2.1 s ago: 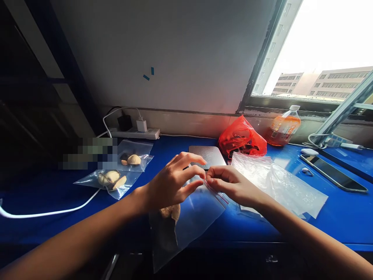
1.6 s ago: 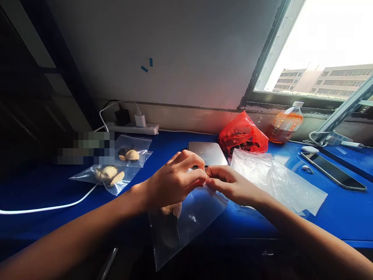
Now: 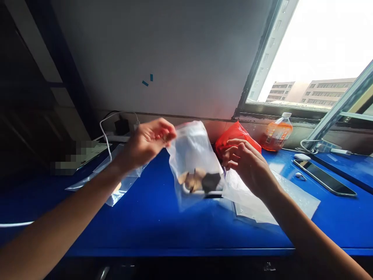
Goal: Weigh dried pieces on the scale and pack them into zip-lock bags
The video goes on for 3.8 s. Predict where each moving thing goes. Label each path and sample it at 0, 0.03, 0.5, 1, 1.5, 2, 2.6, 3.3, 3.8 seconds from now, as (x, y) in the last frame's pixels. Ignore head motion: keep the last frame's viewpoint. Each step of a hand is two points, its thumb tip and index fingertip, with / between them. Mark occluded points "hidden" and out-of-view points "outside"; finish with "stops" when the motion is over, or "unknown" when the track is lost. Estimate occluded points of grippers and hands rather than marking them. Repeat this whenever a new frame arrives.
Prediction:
clear zip-lock bag: (194, 163) (193, 153) (277, 116) (258, 133) (243, 117) (282, 100) (217, 139) (228, 229) (231, 233)
left hand: (177, 135)/(176, 137) (175, 125)/(174, 128) (239, 129)/(227, 115) (225, 136)/(223, 139) (219, 138)/(215, 137) (196, 152)/(195, 152) (188, 153)/(188, 159) (199, 184)/(193, 191) (203, 186)/(199, 191)
right hand: (235, 146)/(226, 147) (237, 144)/(227, 145) (285, 131)/(284, 127) (268, 135)/(272, 125) (258, 106)/(255, 103) (297, 103)/(293, 100) (238, 145)/(242, 149) (207, 183)/(201, 175) (210, 186)/(202, 181)

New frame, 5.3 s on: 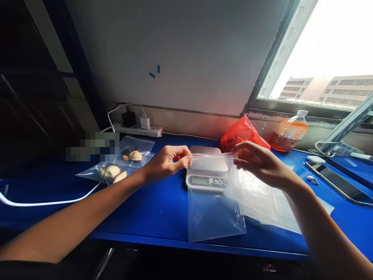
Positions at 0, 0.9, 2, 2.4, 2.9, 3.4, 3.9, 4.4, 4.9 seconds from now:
clear zip-lock bag: (214, 198) (270, 185) stops
clear zip-lock bag: (135, 151) (140, 150) (193, 196) (189, 201) (185, 203) (186, 204) (184, 203) (186, 205) (188, 204)
left hand: (192, 161)/(188, 168) (146, 148)/(143, 144) (189, 191)/(197, 194) (204, 191)/(204, 190) (207, 190)/(203, 185) (206, 192)/(210, 178) (207, 193)/(210, 178) (207, 196)/(204, 182) (207, 196)/(202, 189)
right hand: (234, 162)/(233, 155) (270, 159)/(270, 161) (204, 174)/(201, 165) (204, 174)/(204, 161) (201, 178)/(202, 166) (208, 182)/(205, 165) (203, 179)/(204, 166) (205, 184)/(203, 165) (201, 189)/(202, 167)

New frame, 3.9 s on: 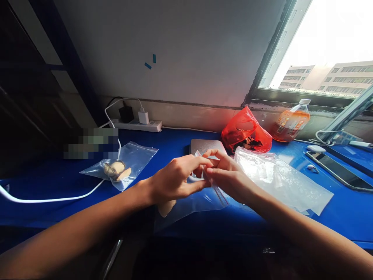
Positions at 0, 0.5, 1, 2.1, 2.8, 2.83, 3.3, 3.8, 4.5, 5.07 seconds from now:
clear zip-lock bag: (190, 196) (192, 197) (194, 196) (188, 200) (191, 190) (190, 192) (197, 177) (252, 84) (294, 125) (252, 103)
left hand: (211, 185)/(213, 171) (211, 189)/(207, 174) (211, 188)/(206, 181) (206, 181)/(204, 186) (202, 171)/(204, 176) (203, 172)/(205, 177) (215, 207)/(225, 154) (236, 115)/(232, 87) (237, 124)/(235, 127) (216, 132)/(215, 134)
right hand: (206, 172)/(207, 158) (209, 177)/(206, 158) (205, 181)/(205, 160) (207, 183)/(212, 177) (212, 175)/(208, 172) (209, 178)/(204, 173) (208, 190)/(202, 155) (264, 128)/(232, 135) (291, 138)/(318, 114) (256, 101)/(251, 100)

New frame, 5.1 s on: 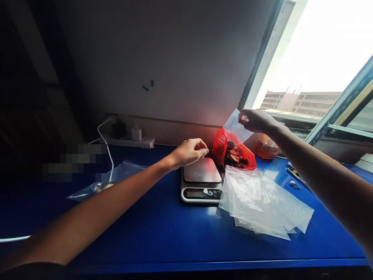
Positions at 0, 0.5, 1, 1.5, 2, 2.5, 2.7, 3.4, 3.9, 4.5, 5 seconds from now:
clear zip-lock bag: (238, 127) (230, 138) (215, 159) (216, 158) (209, 158) (218, 246) (217, 246) (220, 250) (221, 245) (207, 205) (214, 220)
left hand: (208, 152)/(207, 154) (183, 165)/(182, 166) (189, 175)/(194, 174) (190, 179)/(187, 184) (175, 161)/(172, 169) (195, 203)/(190, 210) (196, 202)/(189, 211) (201, 212)/(202, 219) (196, 202)/(194, 212) (168, 171)/(164, 180) (187, 181)/(184, 191)

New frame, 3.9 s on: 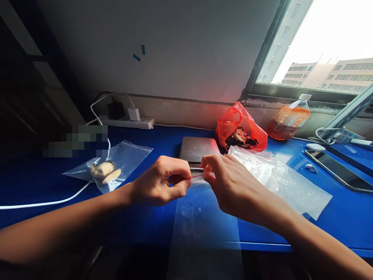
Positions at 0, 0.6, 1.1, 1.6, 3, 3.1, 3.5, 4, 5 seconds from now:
clear zip-lock bag: (206, 229) (183, 187) (202, 202) (255, 179) stops
clear zip-lock bag: (112, 166) (112, 166) (112, 166) (112, 166) (117, 172) (117, 173) (131, 181) (138, 202) (161, 242)
left hand: (186, 182)/(182, 192) (152, 148)/(147, 158) (175, 159)/(173, 170) (143, 137)/(146, 137) (143, 156)/(143, 153) (144, 155)/(143, 154) (163, 157)/(165, 160) (181, 173)/(181, 178) (179, 180)/(179, 180)
right hand: (214, 178)/(203, 172) (245, 139)/(244, 133) (222, 159)/(217, 151) unknown

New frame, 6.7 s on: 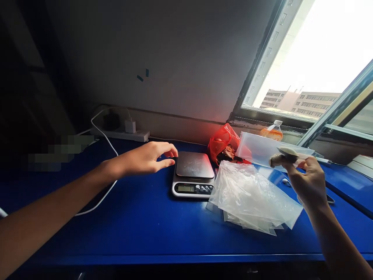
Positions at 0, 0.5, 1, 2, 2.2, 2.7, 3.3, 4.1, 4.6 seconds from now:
clear zip-lock bag: hidden (245, 128) (234, 127) (226, 133) (223, 135) (194, 161) (202, 158) (203, 153) (192, 162)
left hand: (175, 162)/(177, 159) (165, 173)/(167, 171) (164, 176)/(168, 175) (167, 175)/(172, 174) (175, 173)/(178, 160) (177, 167)/(173, 168) (177, 166)/(175, 171) (172, 168)/(170, 176) (156, 155)/(154, 163)

